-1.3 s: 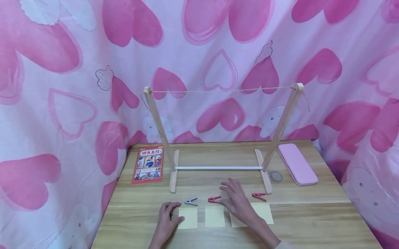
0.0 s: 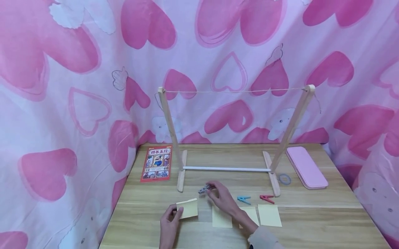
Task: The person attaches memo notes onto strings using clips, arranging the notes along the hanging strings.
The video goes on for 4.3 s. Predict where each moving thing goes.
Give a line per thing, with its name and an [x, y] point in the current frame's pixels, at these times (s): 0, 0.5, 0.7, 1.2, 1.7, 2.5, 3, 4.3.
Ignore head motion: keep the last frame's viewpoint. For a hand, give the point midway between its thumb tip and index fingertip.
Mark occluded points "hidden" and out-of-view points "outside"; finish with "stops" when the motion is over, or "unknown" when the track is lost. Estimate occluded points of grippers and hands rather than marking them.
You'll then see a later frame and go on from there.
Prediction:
yellow memo note: [188, 209] [189, 210] [186, 209] [184, 196] [188, 164] [189, 112] [189, 105] [189, 105]
gray clothespin: [204, 190] [206, 188] [205, 186] [205, 174] [209, 141] [191, 84] [188, 85] [184, 90]
left hand: [183, 210] [183, 210] [181, 209] [179, 196] [181, 164] [181, 112] [181, 104] [182, 104]
right hand: [207, 189] [206, 183] [206, 182] [206, 174] [210, 139] [190, 75] [185, 75] [183, 85]

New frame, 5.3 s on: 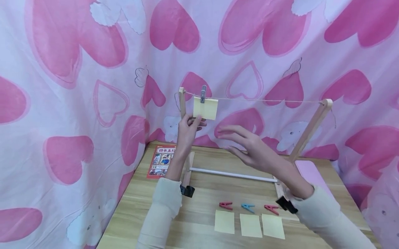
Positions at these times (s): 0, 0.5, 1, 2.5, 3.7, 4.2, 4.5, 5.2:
yellow memo note: [224, 222] [224, 222] [224, 222] [224, 222] [217, 210] [214, 200] [217, 197] [221, 183]
red clothespin: [226, 205] [226, 205] [226, 205] [226, 205] [229, 201] [238, 192] [240, 189] [244, 174]
left hand: [201, 115] [203, 128] [209, 175] [222, 218] [214, 211] [208, 200] [208, 195] [210, 180]
right hand: [221, 143] [249, 162] [250, 176] [230, 206] [233, 202] [236, 190] [239, 189] [242, 173]

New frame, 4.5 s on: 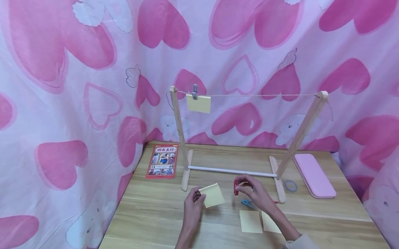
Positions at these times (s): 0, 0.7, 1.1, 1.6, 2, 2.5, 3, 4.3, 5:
yellow memo note: [213, 196] [216, 182] [222, 147] [225, 123] [227, 113] stops
red clothespin: [236, 187] [238, 172] [235, 137] [230, 105] [228, 89] [226, 91] [224, 94] stops
left hand: [205, 194] [207, 179] [212, 143] [215, 117] [218, 107] [218, 104] [217, 104] [221, 119] [218, 121]
right hand: [236, 186] [238, 171] [237, 133] [233, 96] [230, 79] [225, 82] [224, 87] [230, 87] [251, 169]

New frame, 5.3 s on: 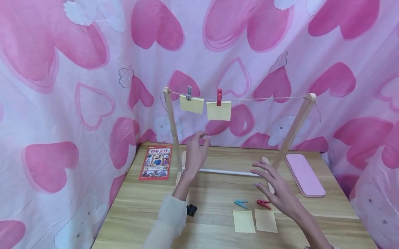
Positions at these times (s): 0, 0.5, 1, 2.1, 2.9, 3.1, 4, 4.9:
yellow memo note: [244, 221] [244, 221] [244, 221] [244, 221] [240, 217] [240, 217] [239, 211] [244, 138]
blue clothespin: [241, 203] [241, 203] [241, 203] [241, 203] [243, 199] [245, 196] [251, 186] [257, 117]
left hand: [210, 135] [220, 180] [235, 208] [236, 218] [234, 217] [233, 217] [232, 211] [233, 136]
right hand: [254, 180] [256, 188] [251, 197] [247, 206] [248, 201] [249, 197] [252, 185] [255, 108]

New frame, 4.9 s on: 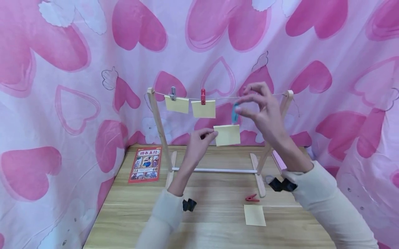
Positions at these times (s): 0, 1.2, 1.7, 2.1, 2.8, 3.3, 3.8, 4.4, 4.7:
yellow memo note: [227, 135] [231, 112] [230, 111] [230, 112] [232, 113] [232, 111] stops
blue clothespin: [236, 114] [227, 94] [227, 94] [228, 94] [229, 96] stops
left hand: [218, 134] [221, 109] [221, 107] [221, 108] [226, 122] [224, 121] [223, 128] [216, 157] [228, 181]
right hand: [236, 106] [227, 85] [227, 87] [229, 87] [229, 91] [239, 93] [245, 142] [256, 168] [256, 178]

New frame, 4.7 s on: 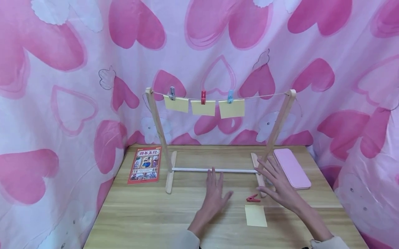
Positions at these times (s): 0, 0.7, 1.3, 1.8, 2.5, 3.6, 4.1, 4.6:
yellow memo note: [256, 216] [256, 216] [253, 216] [250, 218] [243, 212] [241, 182] [246, 151] [255, 124]
red clothespin: [253, 199] [253, 199] [252, 198] [253, 200] [256, 185] [261, 160] [263, 125] [260, 102]
left hand: [228, 182] [251, 207] [253, 213] [250, 214] [245, 203] [236, 177] [240, 145] [247, 119]
right hand: [258, 179] [258, 190] [259, 199] [254, 199] [261, 186] [264, 160] [267, 121] [263, 95]

